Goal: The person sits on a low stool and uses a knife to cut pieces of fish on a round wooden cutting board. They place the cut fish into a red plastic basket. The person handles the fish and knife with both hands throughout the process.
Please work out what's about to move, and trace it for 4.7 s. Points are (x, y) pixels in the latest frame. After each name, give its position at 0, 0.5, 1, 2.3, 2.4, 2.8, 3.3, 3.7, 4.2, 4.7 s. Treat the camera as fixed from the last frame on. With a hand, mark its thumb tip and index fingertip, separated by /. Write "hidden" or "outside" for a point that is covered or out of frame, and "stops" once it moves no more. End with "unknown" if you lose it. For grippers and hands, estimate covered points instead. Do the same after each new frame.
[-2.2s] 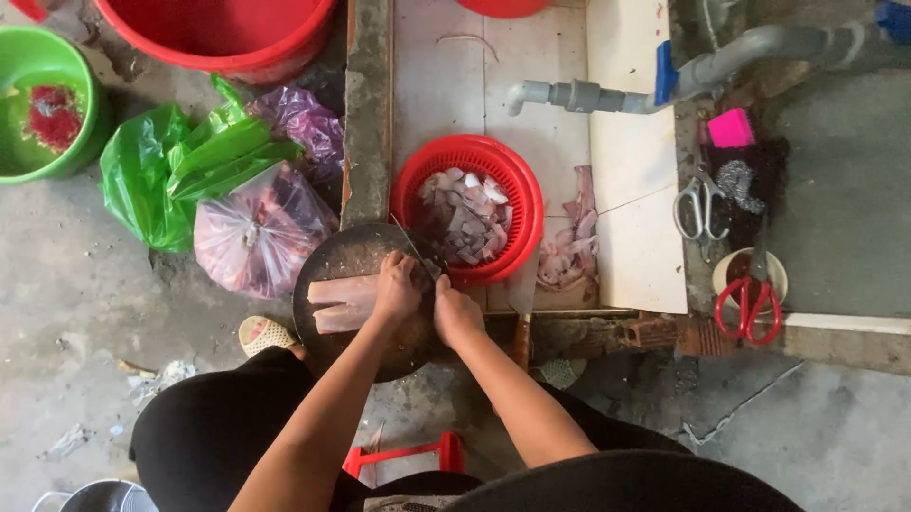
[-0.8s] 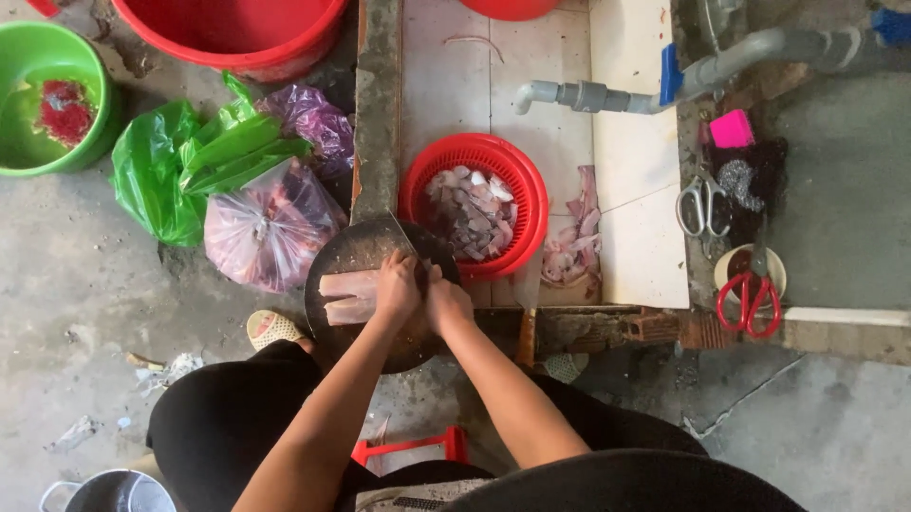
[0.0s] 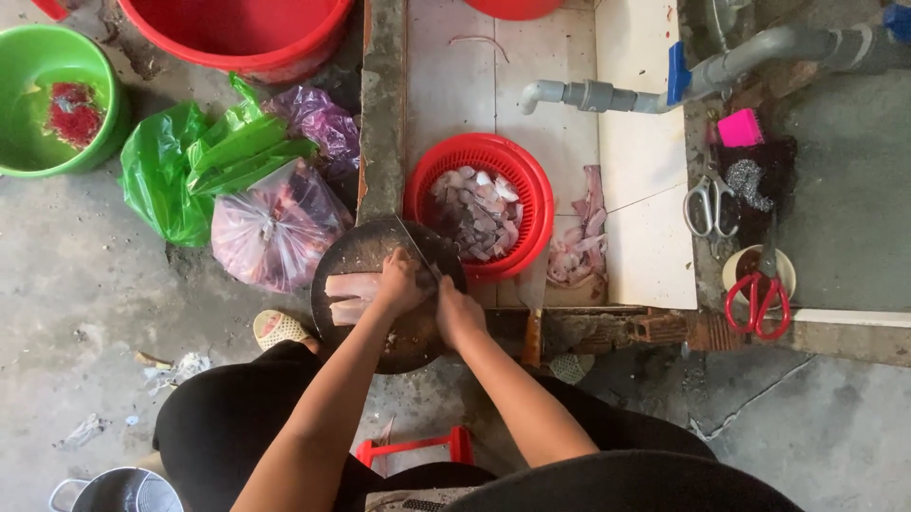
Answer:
kitchen knife: (426, 260) (459, 265) (451, 305) (449, 299) (428, 265) (450, 301) (423, 257) (454, 298) (451, 291) (433, 280)
left hand: (430, 290)/(418, 273) (432, 286)/(428, 278) (416, 274)/(419, 270) (433, 282)/(422, 275) (438, 290)/(424, 269) (429, 291)/(421, 277) (435, 299)/(426, 290) (424, 290)/(426, 274) (418, 278)/(419, 267) (418, 276)/(420, 269)
right hand: (449, 311)/(451, 283) (474, 311)/(474, 292) (478, 351)/(475, 323) (469, 339)/(476, 318) (449, 301)/(455, 294) (469, 345)/(474, 324) (449, 308)/(452, 276) (485, 354)/(483, 321) (476, 335)/(477, 313) (453, 327)/(458, 301)

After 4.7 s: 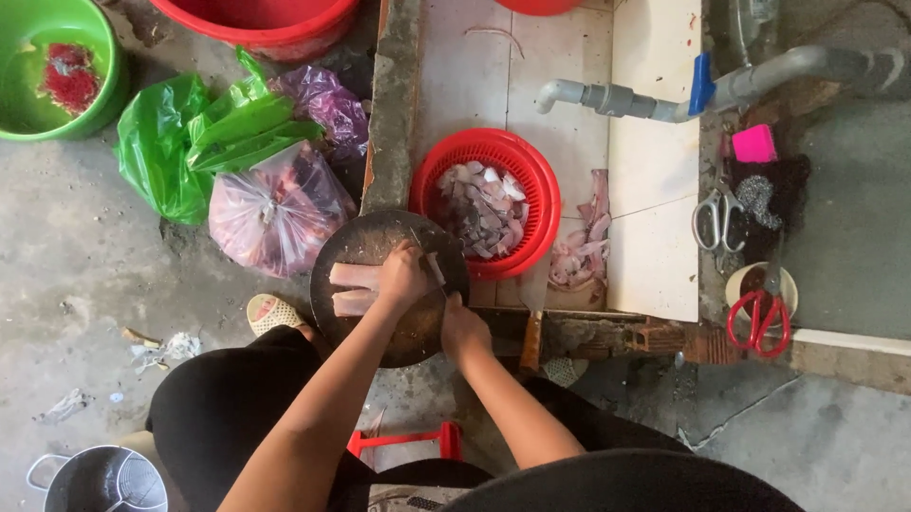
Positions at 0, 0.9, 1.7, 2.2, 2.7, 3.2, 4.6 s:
kitchen knife: (436, 276) (423, 242) (468, 244) (453, 306) (449, 297) (448, 285) (468, 264)
left hand: (419, 270)/(421, 263) (415, 282)/(416, 269) (436, 278)/(435, 276) (423, 268)/(423, 262) (426, 275)/(427, 271) (423, 264)/(425, 261) (425, 269)/(425, 261)
right hand: (454, 324)/(459, 298) (443, 291)/(446, 267) (480, 284)/(491, 272) (466, 357)/(471, 334) (455, 346)/(470, 323) (457, 326)/(460, 311) (492, 315)/(494, 290)

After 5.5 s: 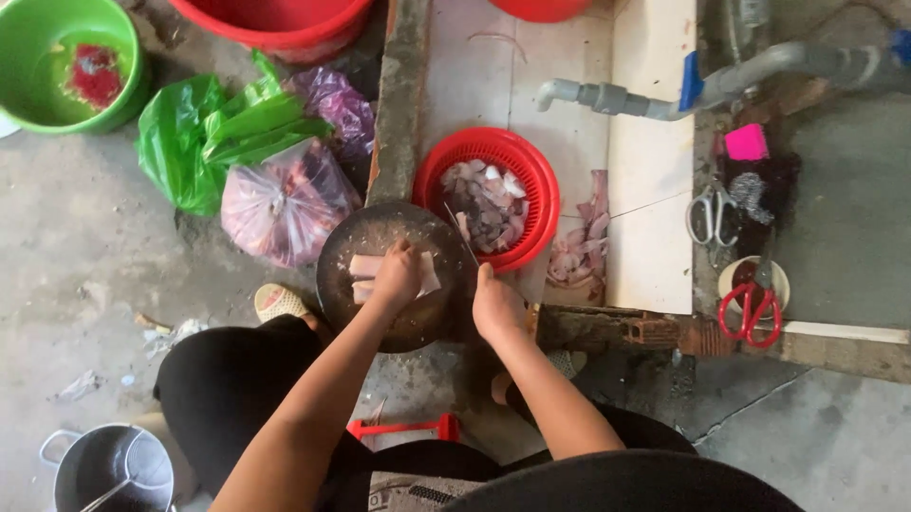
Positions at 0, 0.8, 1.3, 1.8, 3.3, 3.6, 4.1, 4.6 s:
kitchen knife: (467, 245) (418, 244) (428, 261) (446, 301) (424, 246) (447, 292) (445, 282) (464, 234)
left hand: (414, 271)/(416, 260) (416, 269)/(420, 261) (419, 285)/(416, 273) (429, 289)/(428, 274) (419, 265)/(420, 256) (421, 265)/(414, 255) (417, 268)/(414, 255) (427, 274)/(427, 267)
right hand: (485, 299)/(488, 273) (437, 289)/(445, 275) (445, 314)/(449, 288) (466, 355)/(467, 326) (445, 295)/(449, 271) (466, 344)/(470, 315) (460, 331)/(463, 299) (481, 281)/(486, 261)

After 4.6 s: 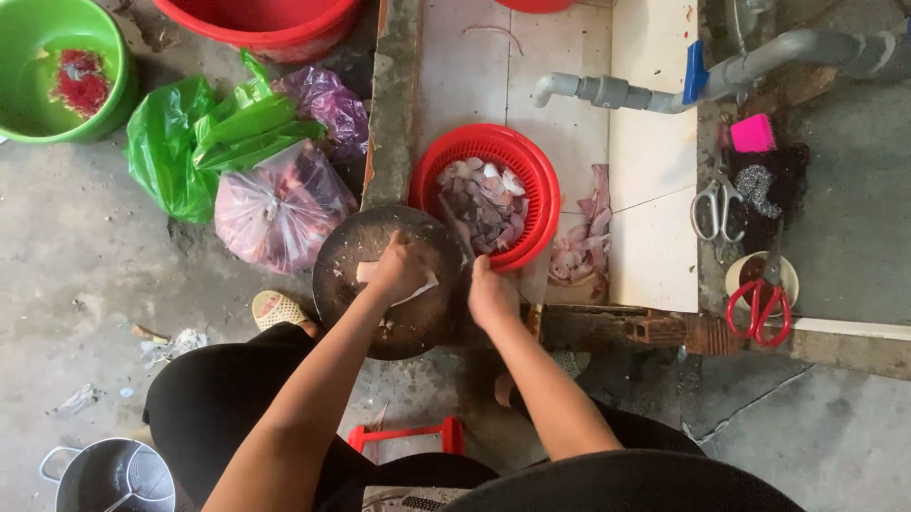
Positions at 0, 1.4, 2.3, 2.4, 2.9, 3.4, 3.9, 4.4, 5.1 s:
kitchen knife: (460, 236) (439, 294) (419, 259) (421, 258) (439, 289) (426, 267) (432, 282) (435, 292) (461, 244)
left hand: (424, 277)/(423, 270) (415, 269)/(412, 261) (420, 283)/(419, 276) (411, 275)/(411, 273) (412, 273)/(409, 260) (418, 278)/(413, 262) (416, 266)/(415, 258) (412, 270)/(406, 255) (414, 259)/(414, 247)
right hand: (479, 285)/(483, 263) (461, 340)/(462, 313) (445, 311)/(448, 283) (447, 308)/(452, 278) (459, 330)/(463, 311) (441, 305)/(448, 299) (450, 325)/(453, 302) (456, 336)/(458, 312) (483, 299)/(488, 272)

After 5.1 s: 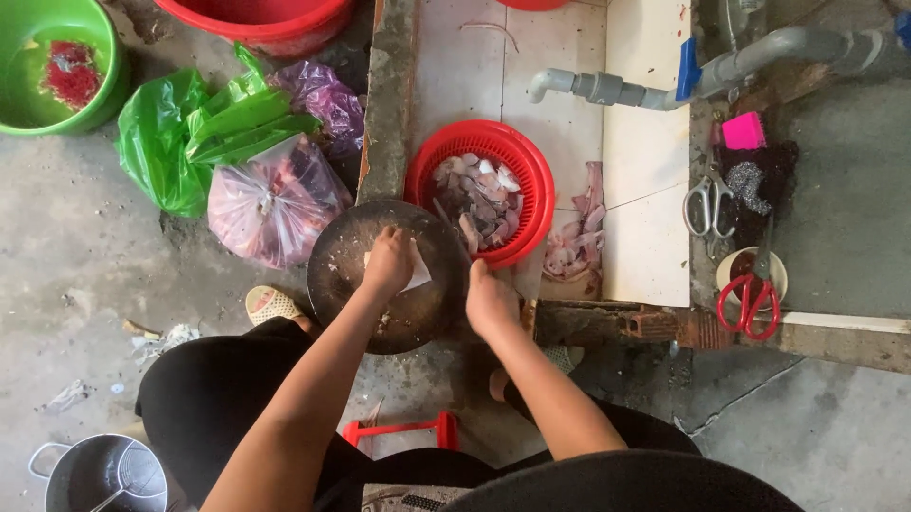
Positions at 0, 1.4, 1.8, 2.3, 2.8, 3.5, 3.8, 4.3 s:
kitchen knife: (455, 238) (402, 227) (415, 252) (446, 269) (421, 296) (406, 256) (415, 280) (409, 267)
left hand: (409, 254)/(408, 242) (402, 258)/(408, 248) (409, 261)/(406, 251) (402, 274)/(399, 260) (399, 274)/(399, 277) (397, 265)/(397, 264) stops
right hand: (478, 293)/(483, 266) (423, 281)/(426, 259) (436, 312)/(439, 283) (467, 321)/(468, 296) (443, 345)/(443, 319) (417, 308)/(427, 286) (418, 323)/(426, 312) (426, 299)/(433, 291)

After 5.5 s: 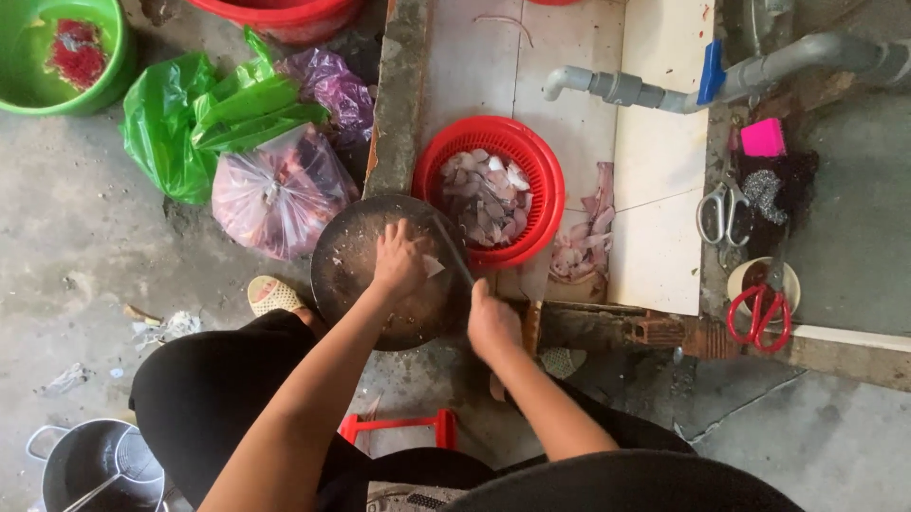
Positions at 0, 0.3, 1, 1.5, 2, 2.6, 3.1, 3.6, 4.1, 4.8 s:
kitchen knife: (457, 259) (443, 292) (412, 241) (439, 278) (444, 288) (463, 224) (451, 303) (426, 240) (442, 273) (446, 285)
pale pink fish fillet: (417, 265) (419, 268) (410, 271) (419, 275) (418, 276) (412, 273) (407, 275) stops
left hand: (421, 269)/(426, 255) (419, 275)/(417, 275) (421, 274)/(417, 274) (422, 277)/(421, 273) (427, 280)/(416, 270) (430, 283)/(420, 283) (430, 264)/(428, 263) (426, 265)/(428, 268) (432, 282)/(427, 275) (441, 299)/(435, 288)
right hand: (485, 309)/(488, 283) (470, 339)/(471, 312) (442, 287)/(435, 274) (463, 320)/(463, 302) (457, 304)/(466, 325) (482, 268)/(488, 254) (467, 337)/(479, 331) (442, 254)/(451, 283) (462, 331)/(469, 302) (466, 321)/(478, 307)

